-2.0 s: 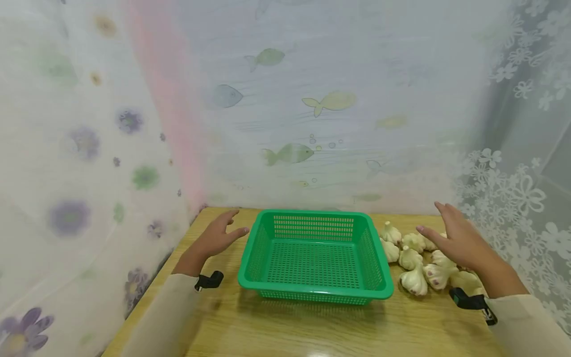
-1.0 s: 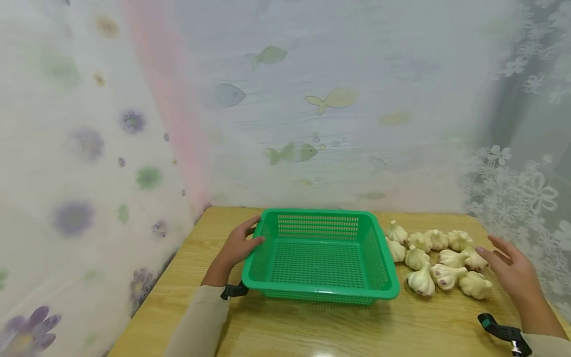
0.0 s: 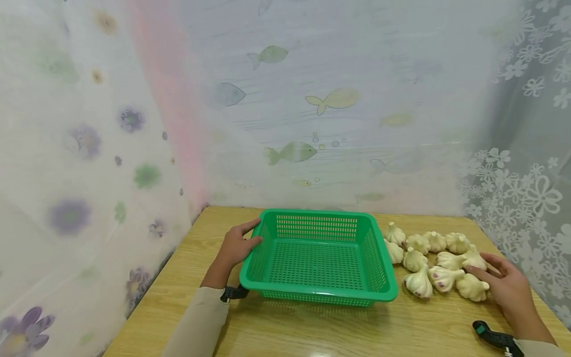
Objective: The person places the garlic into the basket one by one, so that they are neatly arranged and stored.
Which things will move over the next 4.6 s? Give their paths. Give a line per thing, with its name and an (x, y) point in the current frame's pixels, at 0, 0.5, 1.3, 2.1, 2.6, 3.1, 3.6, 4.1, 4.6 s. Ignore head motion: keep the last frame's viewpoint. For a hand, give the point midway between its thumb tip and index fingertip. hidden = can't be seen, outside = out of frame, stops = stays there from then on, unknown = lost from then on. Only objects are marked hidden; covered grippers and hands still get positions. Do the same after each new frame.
white garlic bulb: (473, 260) (476, 262) (476, 247) (416, 217) (375, 209) (347, 211) (319, 216) (303, 223) (295, 229)
right hand: (471, 254) (476, 256) (476, 243) (413, 216) (374, 208) (345, 209) (317, 214) (301, 220) (292, 225)

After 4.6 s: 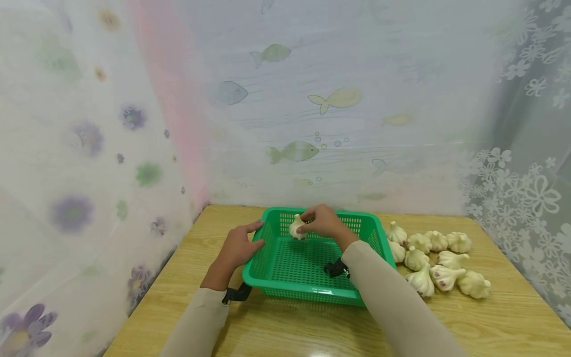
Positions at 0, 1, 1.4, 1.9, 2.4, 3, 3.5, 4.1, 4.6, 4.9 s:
white garlic bulb: (298, 229) (286, 239) stops
right hand: (295, 226) (283, 233) (284, 233) (282, 237) (284, 238) (288, 220) (303, 218) (330, 219) (362, 223) (381, 229)

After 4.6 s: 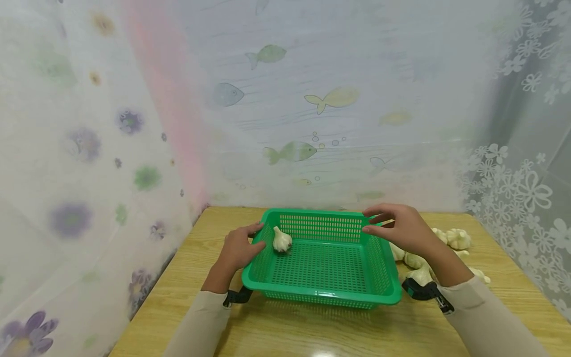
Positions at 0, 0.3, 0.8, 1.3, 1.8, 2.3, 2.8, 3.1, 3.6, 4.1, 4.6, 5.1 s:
white garlic bulb: (480, 277) (480, 277) (480, 277) (480, 277) (480, 277) (480, 277) (480, 277) (472, 284) (472, 282) (473, 280) (475, 274) (475, 265)
right hand: (360, 222) (378, 228) (413, 237) (445, 242) (474, 246) (477, 258) (473, 263) (467, 270) (464, 274) (467, 272) (470, 265) (474, 258)

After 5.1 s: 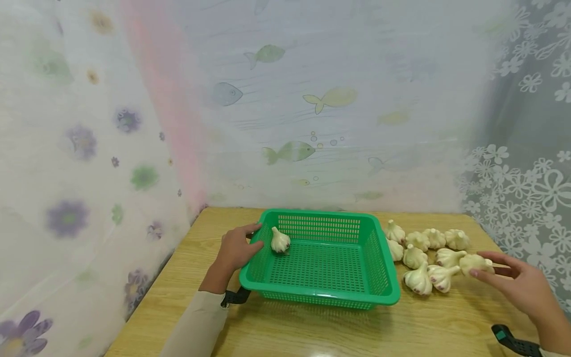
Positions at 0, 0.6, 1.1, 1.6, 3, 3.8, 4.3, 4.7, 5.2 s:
white garlic bulb: (475, 265) (468, 247) (447, 232) (413, 218) (345, 215) (317, 228) (308, 233) (304, 238) (300, 240)
right hand: (472, 259) (464, 241) (443, 225) (411, 215) (342, 211) (314, 226) (306, 233) (300, 236) (296, 239)

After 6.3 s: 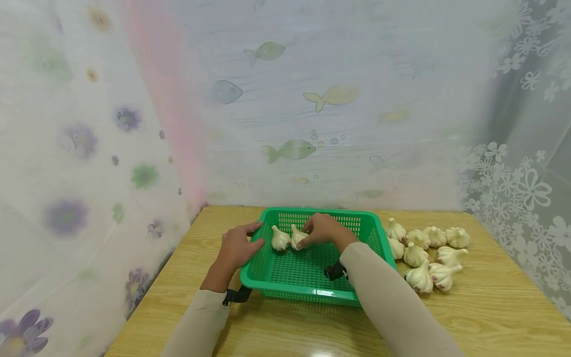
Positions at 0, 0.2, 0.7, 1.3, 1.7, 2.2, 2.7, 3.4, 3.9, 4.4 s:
right hand: (297, 239) (301, 243) (305, 240) (303, 242) (303, 227) (311, 226) (334, 221) (387, 222) (418, 226) (450, 232)

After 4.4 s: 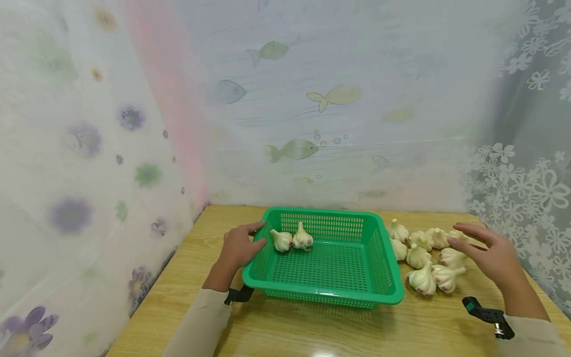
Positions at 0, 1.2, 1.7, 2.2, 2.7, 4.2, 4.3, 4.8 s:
white garlic bulb: (452, 258) (453, 257) (454, 257) (456, 256) (460, 248) (406, 213) (400, 211) (374, 212)
right hand: (448, 231) (449, 253) (450, 255) (450, 252) (455, 246) (402, 211) (396, 210) (367, 211)

